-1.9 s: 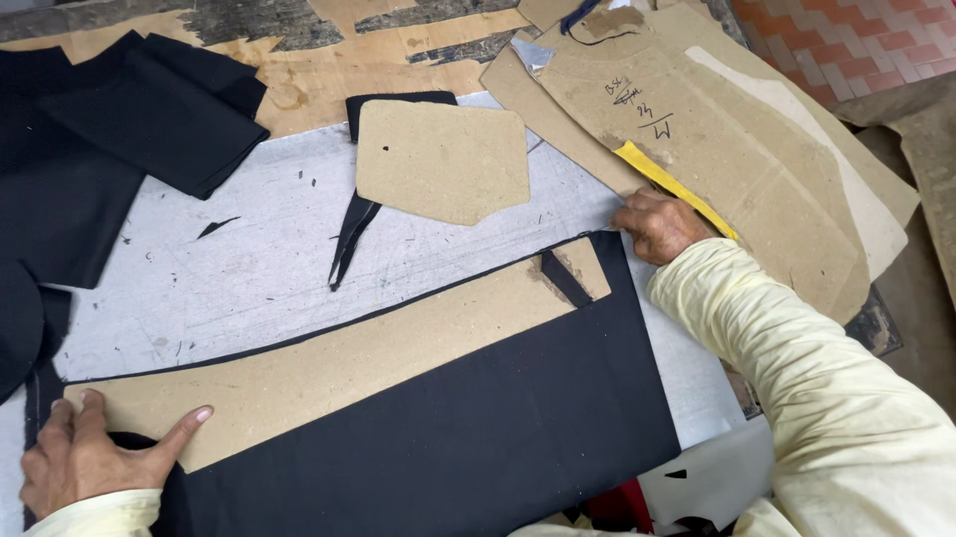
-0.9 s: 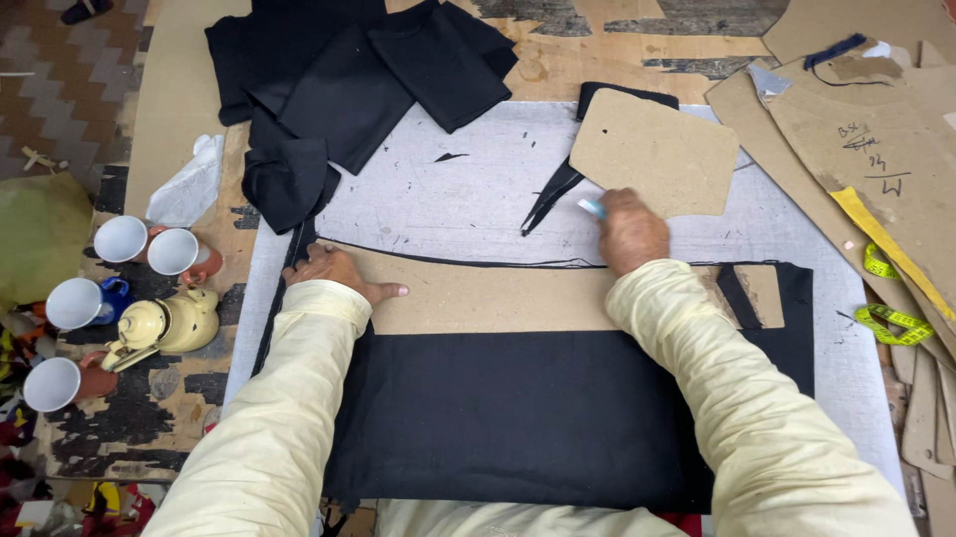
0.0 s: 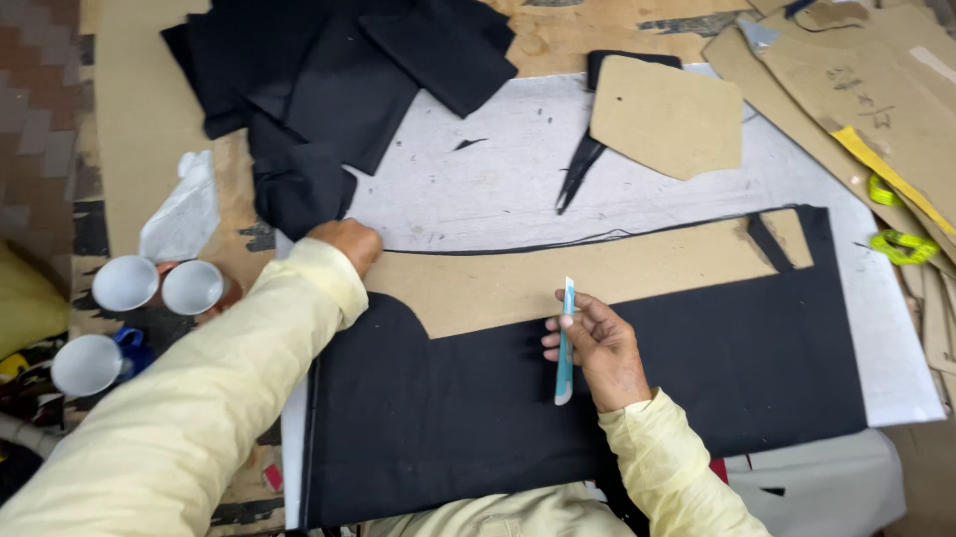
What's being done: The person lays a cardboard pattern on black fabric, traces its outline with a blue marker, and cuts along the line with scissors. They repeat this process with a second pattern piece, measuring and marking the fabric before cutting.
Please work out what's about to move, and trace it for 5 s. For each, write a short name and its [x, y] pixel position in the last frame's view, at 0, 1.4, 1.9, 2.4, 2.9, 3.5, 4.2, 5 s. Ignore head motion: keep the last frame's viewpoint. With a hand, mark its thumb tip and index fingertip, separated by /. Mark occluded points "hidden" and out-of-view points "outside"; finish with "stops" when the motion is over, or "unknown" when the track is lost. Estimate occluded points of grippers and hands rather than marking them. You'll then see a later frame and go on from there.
blue cutting knife: [566, 340] [385, 314] [374, 315] [337, 487] [443, 417] [450, 381] [344, 274] [415, 319]
left hand: [369, 265]/[373, 260] [340, 258]/[376, 256] [332, 258]/[372, 257] [344, 266]/[376, 261] [348, 266]/[381, 259] [348, 263]/[383, 257] [376, 256]/[391, 246] [366, 260]/[373, 252]
right hand: [564, 321]/[558, 297] [309, 356]/[317, 352] [320, 369]/[332, 367] [339, 498]/[313, 462] [451, 423]/[431, 413] [460, 388]/[428, 355] [370, 292]/[336, 280] [415, 321]/[400, 301]

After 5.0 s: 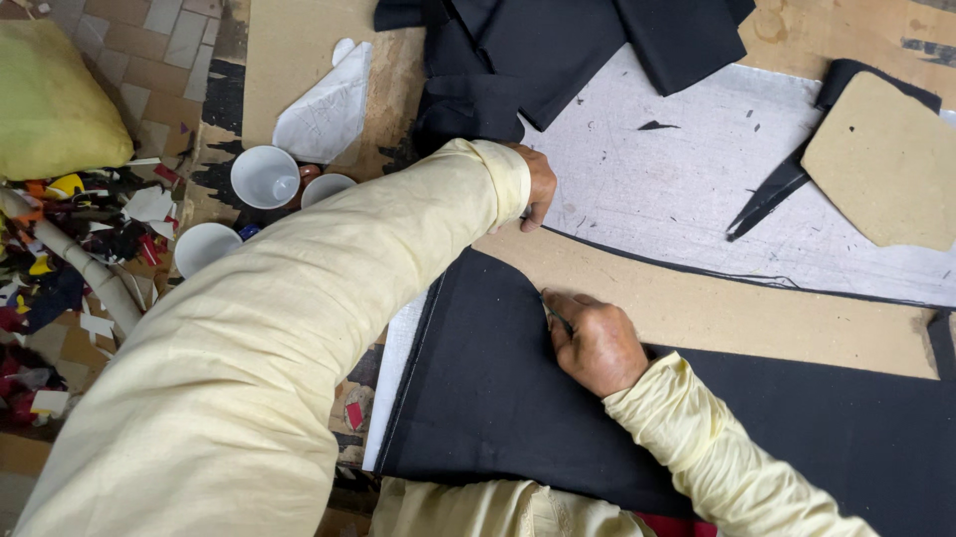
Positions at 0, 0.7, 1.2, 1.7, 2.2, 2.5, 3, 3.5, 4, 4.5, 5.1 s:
blue cutting knife: [554, 318] [563, 362] [661, 360] [799, 377] outside outside outside outside outside outside outside
left hand: [506, 229]/[513, 220] [533, 258]/[573, 253] [641, 288]/[633, 261] [556, 280]/[645, 294] [523, 307]/[553, 278] [749, 363]/[767, 341] [946, 363]/outside [949, 366]/outside outside outside [599, 341]/[593, 285]
right hand: [554, 320]/[542, 293] [558, 370]/[554, 339] [591, 357]/[562, 335] [731, 387]/[714, 357] outside outside outside outside outside outside outside

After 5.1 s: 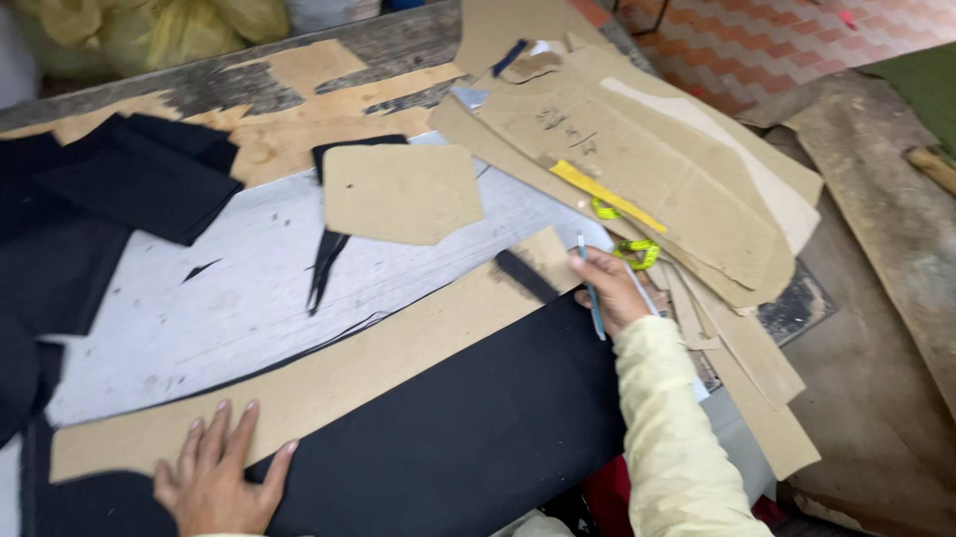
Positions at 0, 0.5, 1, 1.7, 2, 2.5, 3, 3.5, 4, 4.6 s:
blue cutting knife: [592, 291] [528, 329] [590, 275] [550, 222] [536, 230] [509, 245] [329, 381] [362, 335] [351, 322] [276, 281]
long curved cardboard pattern: [329, 376] [440, 288] [633, 162] stops
curved black fabric panel: hidden [360, 382] [360, 366] [379, 343] [392, 329] [352, 342] [219, 413] [209, 263] outside outside
thin black fabric trimmings: hidden hidden [109, 345] [109, 345] [109, 345] [109, 345] [109, 345] [109, 345] [109, 345] [177, 350]
left hand: [290, 451]/[250, 409] [276, 446]/[186, 418] [278, 442]/[215, 415] [249, 427]/[213, 382] [195, 428]/[186, 391] [127, 404]/[113, 402] [172, 448]/[130, 366] [138, 257]/[137, 228] [150, 313]/[87, 274] [48, 191]/[50, 159]
right hand: [559, 266]/[559, 264] [531, 283]/[534, 293] [563, 261]/[581, 255] [525, 229]/[527, 222] unknown

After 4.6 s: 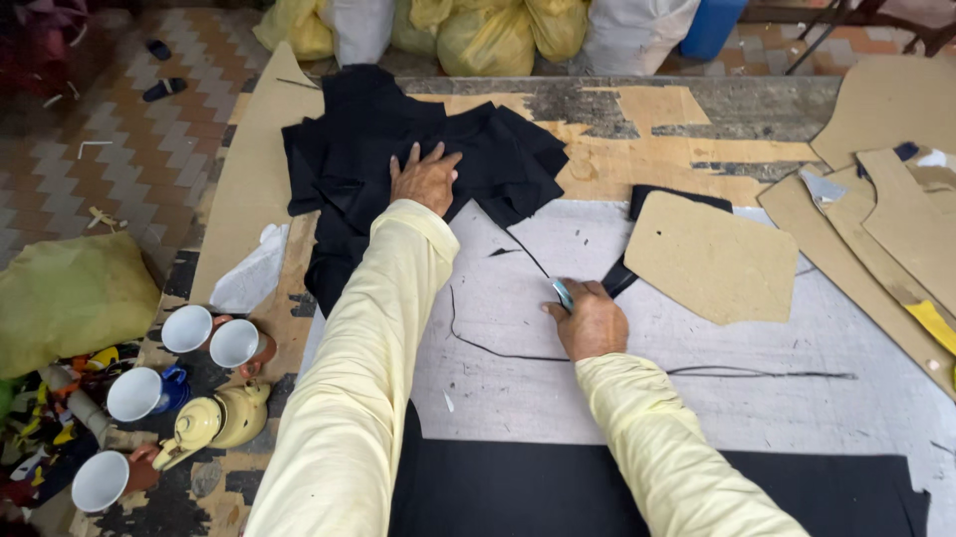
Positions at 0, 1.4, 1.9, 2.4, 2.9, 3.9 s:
blue cutting knife: [562, 294] [658, 373] outside outside outside outside
large black fabric sheet: [553, 489] [553, 489] [553, 489] [554, 531] [554, 525] [610, 530]
thin black fabric trimmings: [560, 351] [613, 384] [683, 487] [684, 513] [680, 524] hidden
left hand: [463, 163]/[471, 139] [548, 382]/[551, 378] [622, 518]/[638, 476] [361, 486]/[322, 458] [367, 476]/[314, 459] [347, 422]/[331, 417]
right hand: [549, 305]/[565, 288] [680, 383]/[668, 368] outside/[728, 534] outside outside outside

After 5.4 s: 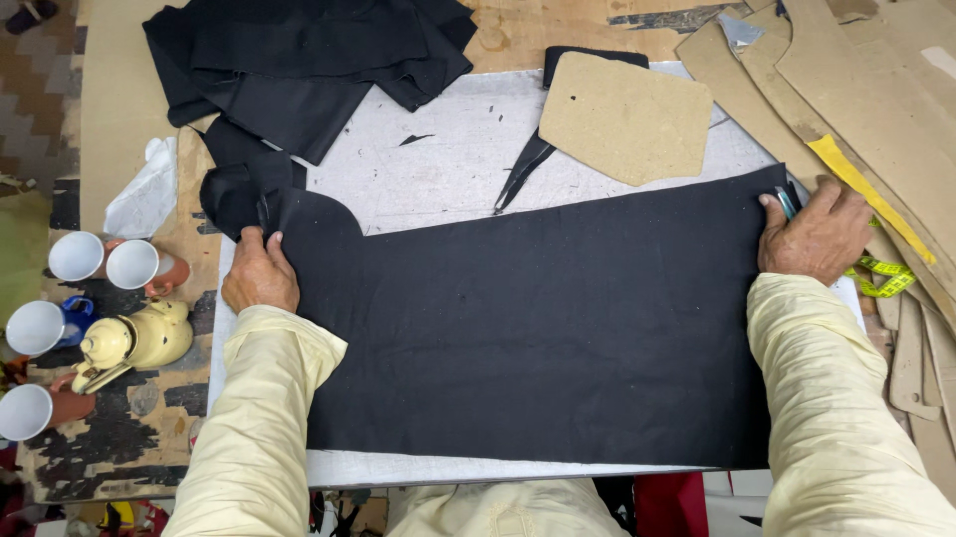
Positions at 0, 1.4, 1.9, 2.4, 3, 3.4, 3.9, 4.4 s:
blue cutting knife: [786, 203] [811, 236] stops
large black fabric sheet: [530, 328] [520, 292] stops
small cardboard pattern marked M: hidden [620, 119] [637, 324] [669, 307] [694, 263] [691, 256] stops
left hand: [277, 219]/[261, 226] [517, 351]/[472, 286] [546, 394]/[528, 297] [601, 394]/[604, 285] [634, 325]/[644, 232] [633, 317]/[642, 225] [636, 317]/[643, 222] [643, 313]/[651, 218]
right hand: [762, 191]/[823, 180] [677, 80]/[680, 72] [740, 370]/[706, 359] [767, 332]/[756, 321] [769, 326]/[788, 273] [763, 315]/[780, 275] [772, 310]/[793, 277] [782, 304]/[797, 279]

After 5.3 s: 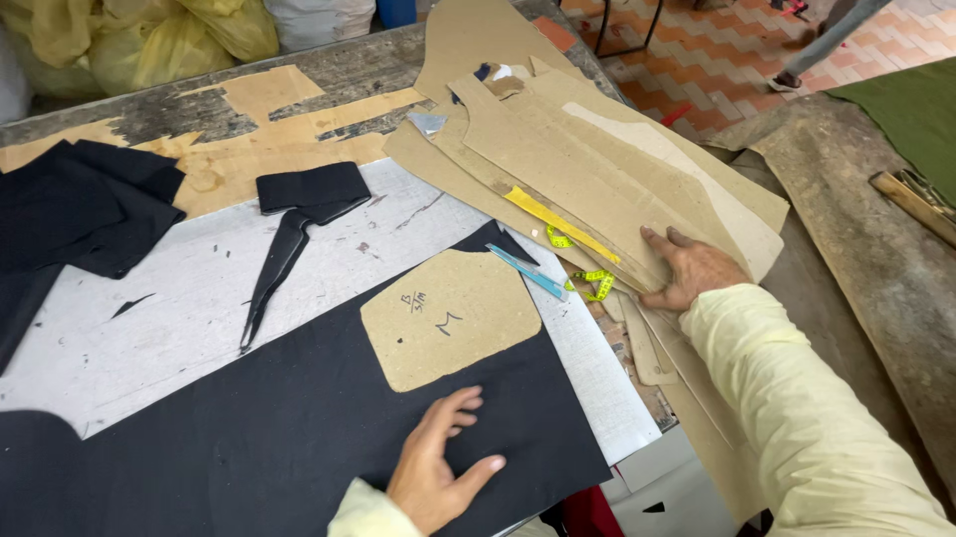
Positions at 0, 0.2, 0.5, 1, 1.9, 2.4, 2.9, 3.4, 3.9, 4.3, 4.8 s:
long curved cardboard pattern: [575, 176] [575, 176] [606, 158] [591, 158] [595, 191] stops
yellow measuring tape: [590, 280] [590, 280] [590, 243] [516, 214] [443, 213] stops
long straight cardboard strip: hidden hidden [693, 315] [693, 315] [679, 372] [730, 459] [701, 507] [342, 511] [310, 483] [311, 478] [317, 474]
stack of cardboard patterns: [612, 186] [613, 180] [630, 165] [620, 168] [627, 196] [615, 200] stops
left hand: [494, 464]/[471, 390] [577, 373]/[570, 307] [587, 279]/[598, 280] [413, 207]/[419, 186] [630, 283]/[587, 257] [620, 416]/[690, 354] outside outside outside outside outside
right hand: [643, 308]/[647, 231] [653, 295]/[647, 229] [672, 266]/[650, 221] [679, 263]/[652, 225] [689, 429]/[734, 402] outside outside [597, 413]/[595, 386] [532, 393]/[540, 354] [550, 398]/[550, 368] [557, 385]/[553, 360]

